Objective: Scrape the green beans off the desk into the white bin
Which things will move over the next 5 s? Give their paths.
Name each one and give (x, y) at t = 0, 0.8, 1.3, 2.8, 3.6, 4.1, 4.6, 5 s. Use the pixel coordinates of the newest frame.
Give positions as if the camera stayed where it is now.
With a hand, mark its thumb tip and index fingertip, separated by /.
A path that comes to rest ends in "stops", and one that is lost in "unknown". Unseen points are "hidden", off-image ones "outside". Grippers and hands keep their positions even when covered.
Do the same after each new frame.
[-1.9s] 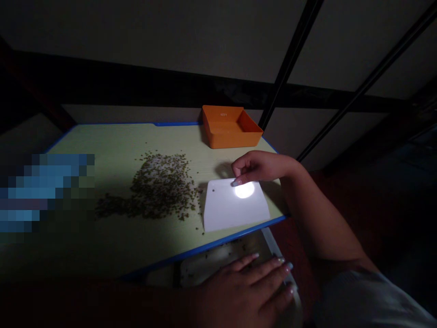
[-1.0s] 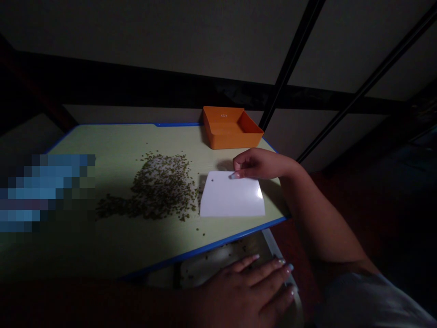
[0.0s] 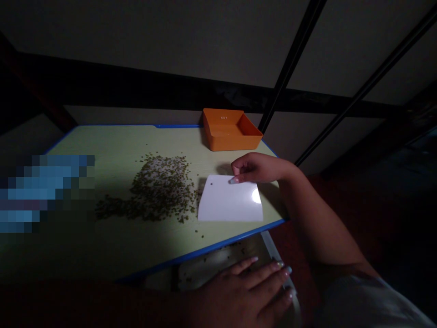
white plastic scraper: (230, 199) (231, 190) (233, 196) (229, 204) (230, 211) (232, 199) (228, 199) (230, 203)
left hand: (277, 319)/(289, 295) (276, 319)/(290, 296) (277, 321)/(290, 295) (280, 325)/(291, 295) (279, 322)/(290, 295) outside/(289, 298) stops
right hand: (233, 184)/(244, 180) (234, 177)/(244, 176) (234, 181)/(245, 179) (230, 189)/(242, 185) (230, 194)/(240, 189) (234, 187)/(247, 182) stops

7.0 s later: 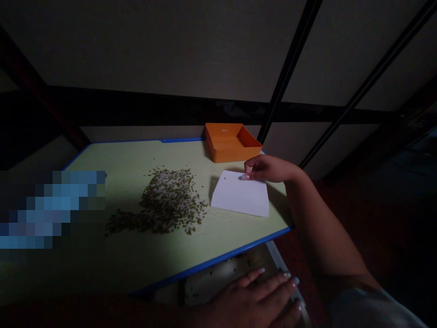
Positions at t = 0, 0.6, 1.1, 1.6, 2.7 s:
white plastic scraper: (240, 193) (237, 192) (235, 189) (239, 191) (233, 188)
right hand: (243, 180)/(252, 180) (241, 179)/(250, 179) (239, 175)/(247, 177) (242, 178)/(250, 177) (235, 176)/(244, 177)

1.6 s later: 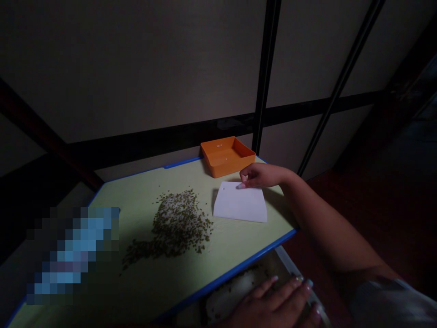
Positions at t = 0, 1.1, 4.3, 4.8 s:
white plastic scraper: (240, 201) (235, 200) (235, 178) (229, 188)
right hand: (240, 189)/(249, 186) (235, 188)/(243, 187) (239, 161)/(245, 167) (231, 171)/(235, 176)

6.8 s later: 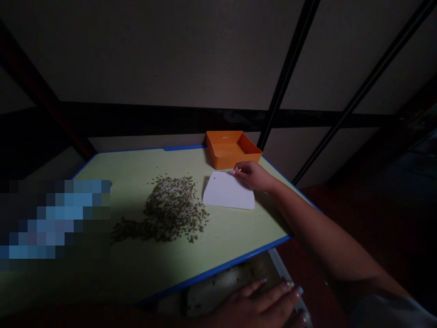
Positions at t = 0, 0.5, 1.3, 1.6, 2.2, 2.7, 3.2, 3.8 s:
white plastic scraper: (229, 190) (228, 193) (226, 189) (224, 192) (224, 193) (227, 193) (238, 194) (236, 204)
right hand: (230, 172)/(236, 178) (227, 174)/(235, 181) (227, 172)/(234, 178) (225, 174)/(233, 180) (224, 175)/(232, 182) (227, 174)/(236, 180) (240, 184)/(247, 181) (236, 193)/(243, 190)

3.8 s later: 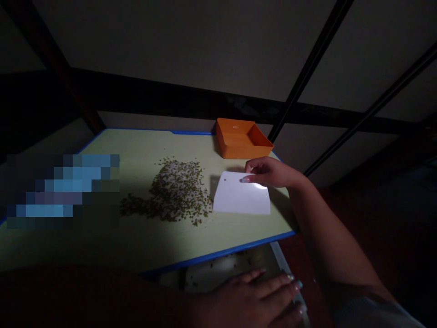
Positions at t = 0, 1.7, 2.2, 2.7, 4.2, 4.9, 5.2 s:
white plastic scraper: (242, 193) (216, 287) (224, 261) (232, 229) (275, 200) (252, 178) (244, 153)
right hand: (244, 182)/(250, 180) (240, 321)/(234, 305) (235, 295)/(233, 285) (243, 250)/(241, 257) (300, 207)/(293, 204) (275, 179)/(267, 180) (269, 153)/(265, 156)

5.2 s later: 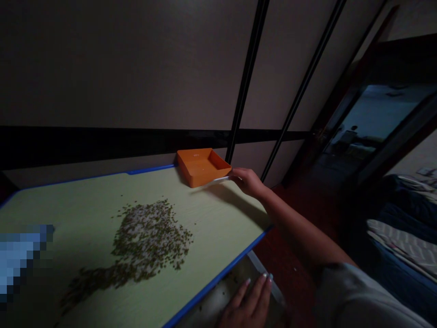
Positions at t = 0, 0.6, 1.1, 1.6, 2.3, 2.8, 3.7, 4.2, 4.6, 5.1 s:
white plastic scraper: (211, 182) (209, 185) (215, 190) (197, 206) (168, 244) (187, 242) outside (179, 293) (192, 256) (208, 213)
left hand: (262, 315)/(270, 287) (259, 310)/(271, 289) (266, 320)/(273, 289) (274, 322)/(274, 289) outside/(277, 288) (279, 325)/(276, 289) (260, 295)/(250, 274) unknown
right hand: (230, 178)/(228, 181) (222, 180)/(221, 184) (230, 186)/(228, 190) (215, 191)/(212, 195) (177, 223)/(178, 227) (201, 222)/(199, 226) outside outside/(190, 306) (217, 277)/(204, 261) (227, 214)/(225, 213)

